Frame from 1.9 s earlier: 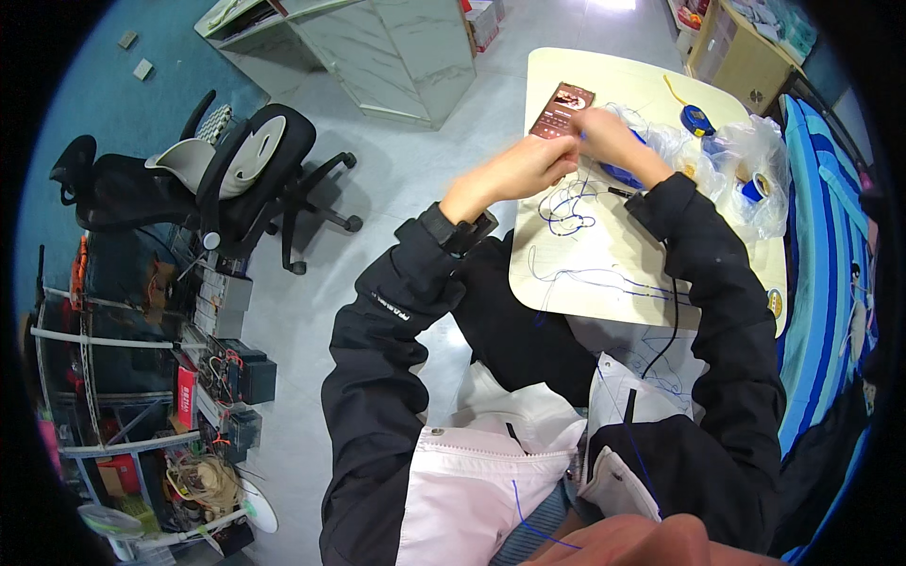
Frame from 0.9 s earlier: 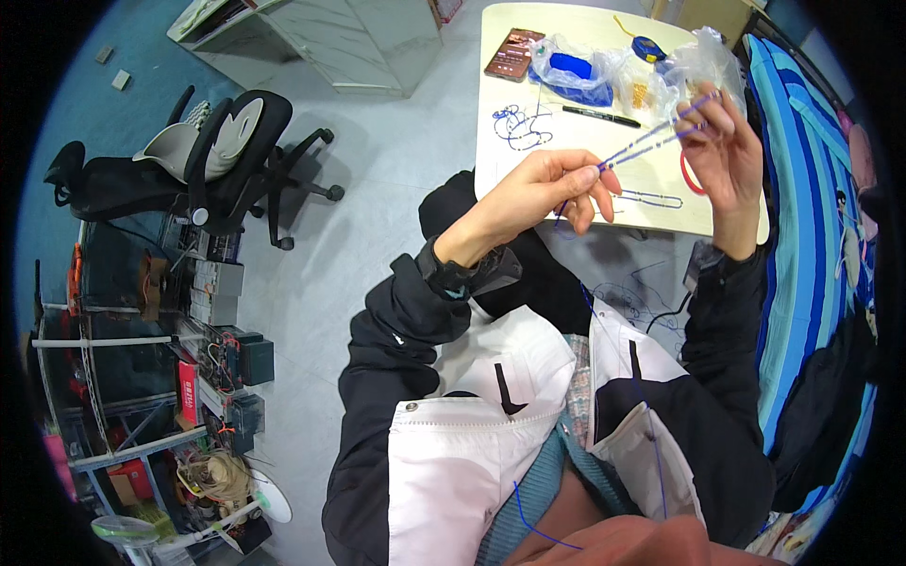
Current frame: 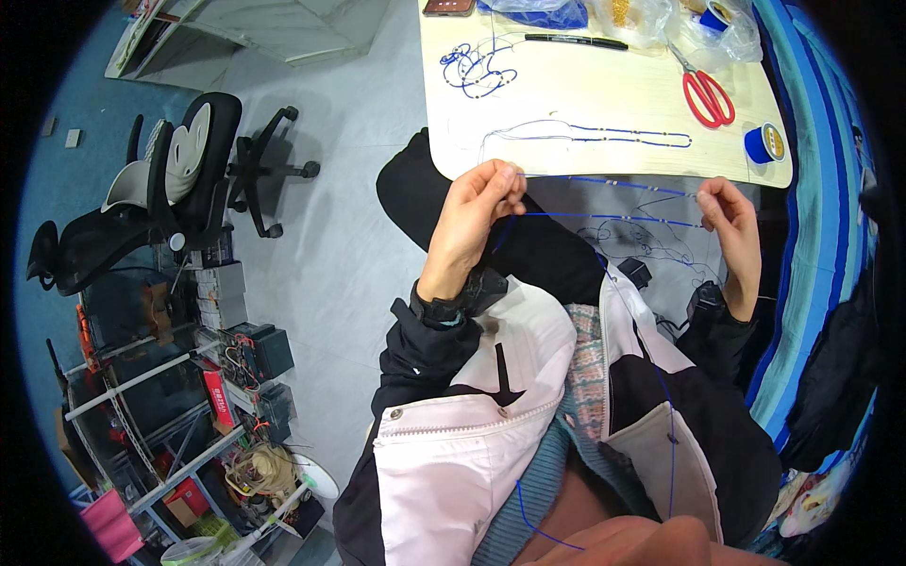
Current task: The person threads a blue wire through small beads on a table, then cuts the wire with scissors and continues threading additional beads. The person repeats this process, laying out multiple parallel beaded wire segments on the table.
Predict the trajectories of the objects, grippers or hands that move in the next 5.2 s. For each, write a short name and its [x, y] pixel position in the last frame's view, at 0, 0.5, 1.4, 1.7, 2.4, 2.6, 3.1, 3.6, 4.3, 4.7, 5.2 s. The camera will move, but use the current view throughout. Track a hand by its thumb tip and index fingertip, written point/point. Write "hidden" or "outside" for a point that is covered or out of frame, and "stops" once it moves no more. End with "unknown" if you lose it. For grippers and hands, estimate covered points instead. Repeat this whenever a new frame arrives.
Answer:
blue beaded cord: [623, 201] [620, 180] [604, 155] stops
left hand: [508, 166]/[520, 184] [516, 166]/[514, 174] [518, 155]/[509, 153] [514, 156]/[507, 155] stops
right hand: [701, 195]/[697, 197] [712, 177]/[709, 170] [698, 162]/[701, 154] [706, 166]/[709, 156] [694, 171]/[698, 162] [696, 172]/[699, 163] [701, 170]/[702, 163] [700, 169]/[702, 163] [700, 169]/[702, 166] [684, 171]/[688, 158] [628, 213]/[630, 171]

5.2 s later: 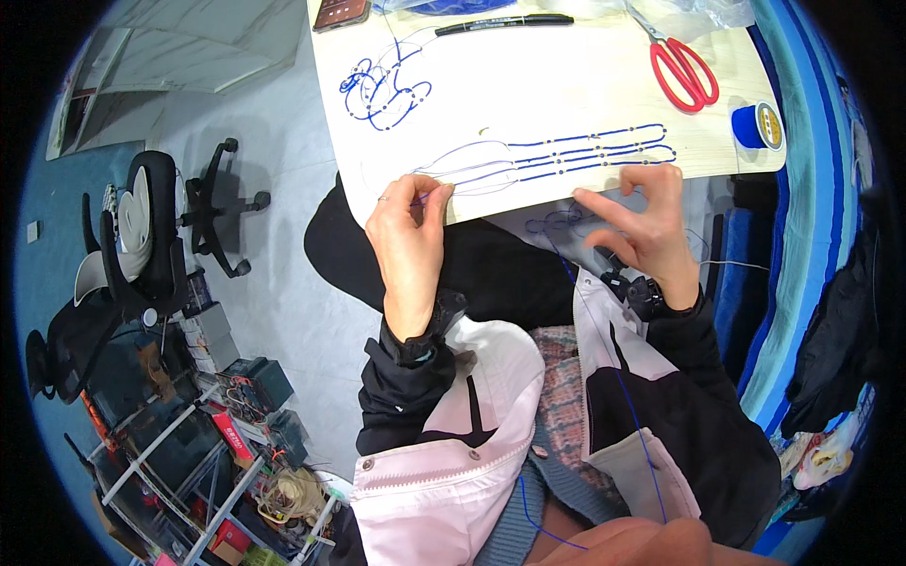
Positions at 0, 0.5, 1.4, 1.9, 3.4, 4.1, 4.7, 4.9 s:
blue beaded cord: [562, 166] [560, 164] [562, 164] [541, 170] [533, 167] [524, 166] [559, 162] [560, 163]
left hand: [444, 188]/[431, 188] [443, 190]/[428, 191] [448, 192]/[435, 192] [435, 201]/[416, 196] [368, 204]/[357, 192] [352, 176]/[345, 174] [457, 208]/[447, 183] [445, 201]/[437, 181]
right hand: [591, 242]/[591, 188] [635, 238]/[640, 178] [668, 163]/[675, 148] [666, 165]/[668, 151] [682, 156]/[685, 149] [685, 154]/[686, 143] [677, 154]/[681, 147] [677, 152]/[679, 145]

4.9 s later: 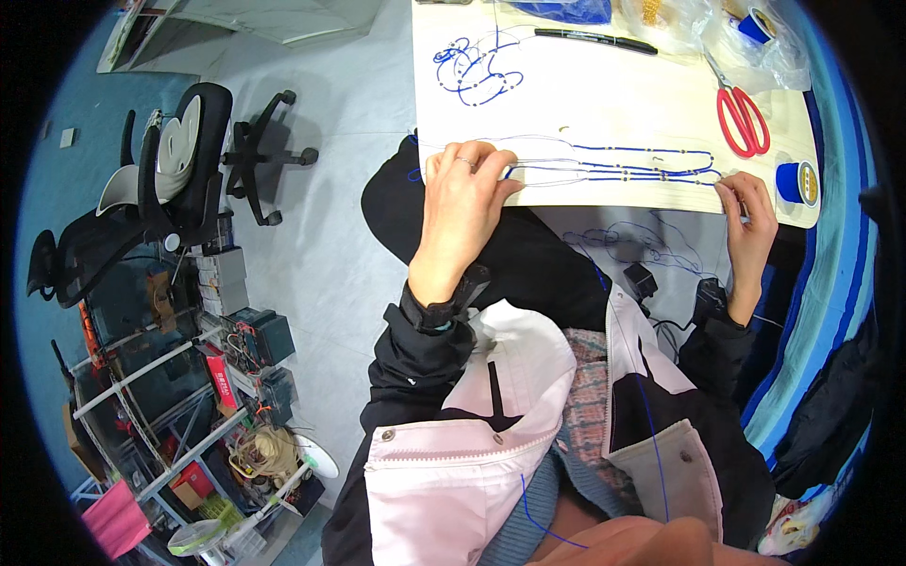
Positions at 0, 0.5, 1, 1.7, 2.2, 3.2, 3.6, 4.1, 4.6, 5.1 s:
blue beaded cord: [623, 174] [616, 175] [614, 175] [614, 173] [616, 176] [614, 176] [613, 175] [613, 177] [612, 176] [655, 196]
blue beaded cord: [623, 156] [623, 156] [623, 156] [619, 154] [621, 155] [620, 155] [617, 161] [618, 160] [621, 162] [596, 163]
right hand: [724, 189]/[727, 183] [719, 191]/[722, 186] [720, 190]/[722, 183] [707, 184]/[714, 162] [708, 189]/[719, 175] [714, 185]/[719, 178] [714, 184]/[719, 177] [716, 183]/[719, 176] [710, 197]/[720, 183] [714, 228]/[721, 226]

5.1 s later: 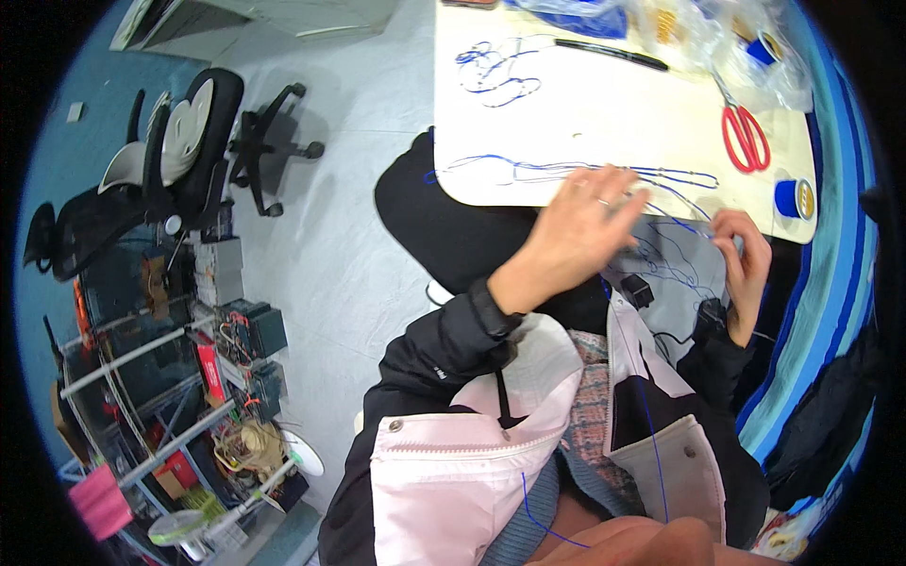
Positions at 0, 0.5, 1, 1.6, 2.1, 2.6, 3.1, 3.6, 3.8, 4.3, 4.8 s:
blue beaded cord: [658, 207] [683, 256] [609, 231] outside outside stops
blue beaded cord: [623, 170] [623, 170] [623, 170] [623, 170] [623, 170] [609, 166] [621, 160] [710, 74] [710, 69] [709, 37] [742, 87]
left hand: [626, 240]/[639, 198] [604, 279]/[597, 270] [384, 191]/[488, 169] outside outside [522, 163]/[528, 130] [539, 133]/[532, 135] [544, 50]/[537, 60] [574, 57]/[564, 65] [530, 64]/[522, 79] [498, 118]/[491, 125]
right hand: [714, 238]/[721, 236] [791, 253]/[786, 249] [761, 160]/[748, 151] unknown

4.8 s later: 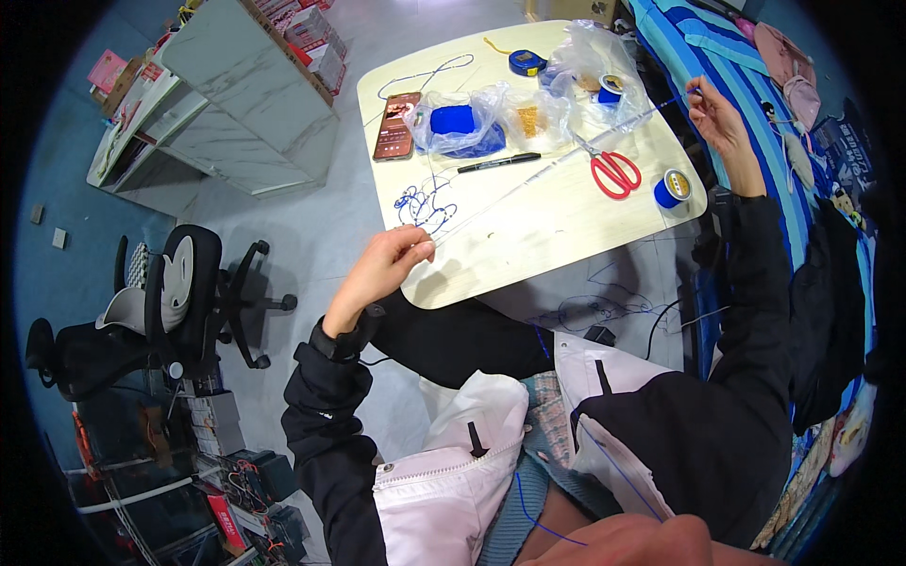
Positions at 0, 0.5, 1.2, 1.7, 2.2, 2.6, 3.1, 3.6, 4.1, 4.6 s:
blue beaded cord: [566, 158] [563, 173] [514, 198] stops
thin blue thread: hidden hidden [437, 173] [436, 183] [432, 133] [464, 116] [504, 145] [468, 88] [392, 175] [393, 179]
left hand: [428, 248]/[426, 254] [450, 232]/[445, 235] [411, 199]/[403, 192] [409, 198]/[404, 193] [415, 135]/[434, 146] [446, 176]/[449, 182] [488, 210]/[486, 209] [449, 192]/[457, 194] [355, 84]/[372, 94] [354, 84]/[371, 97]
right hand: [701, 79]/[690, 83] [665, 112]/[657, 117] [500, 222]/[493, 213] [445, 166]/[441, 163] [447, 126]/[436, 115] [488, 76]/[470, 72] [497, 62]/[483, 57] [474, 35]/[469, 30] [487, 198]/[486, 193] [461, 173]/[457, 170]

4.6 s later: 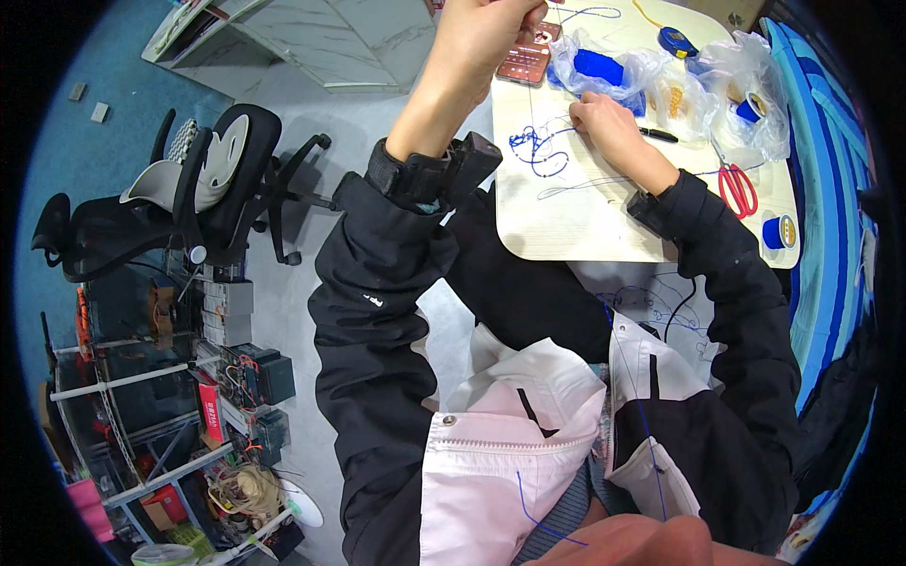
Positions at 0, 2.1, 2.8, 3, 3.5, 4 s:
blue beaded cord: [538, 150] [558, 177] [555, 226] [553, 247] [539, 257] [509, 256]
thin blue thread: [532, 102] hidden [570, 124] stops
left hand: outside/[549, 0] [579, 161]/[575, 156] [566, 281]/[569, 277] [562, 338]/[581, 325] [542, 394]/[544, 403] [466, 416]/[467, 415]
right hand: [587, 124]/[583, 119] [828, 211]/[805, 204] [615, 307]/[597, 314] [602, 333]/[584, 336] [557, 306]/[528, 329] [566, 111]/[532, 120]

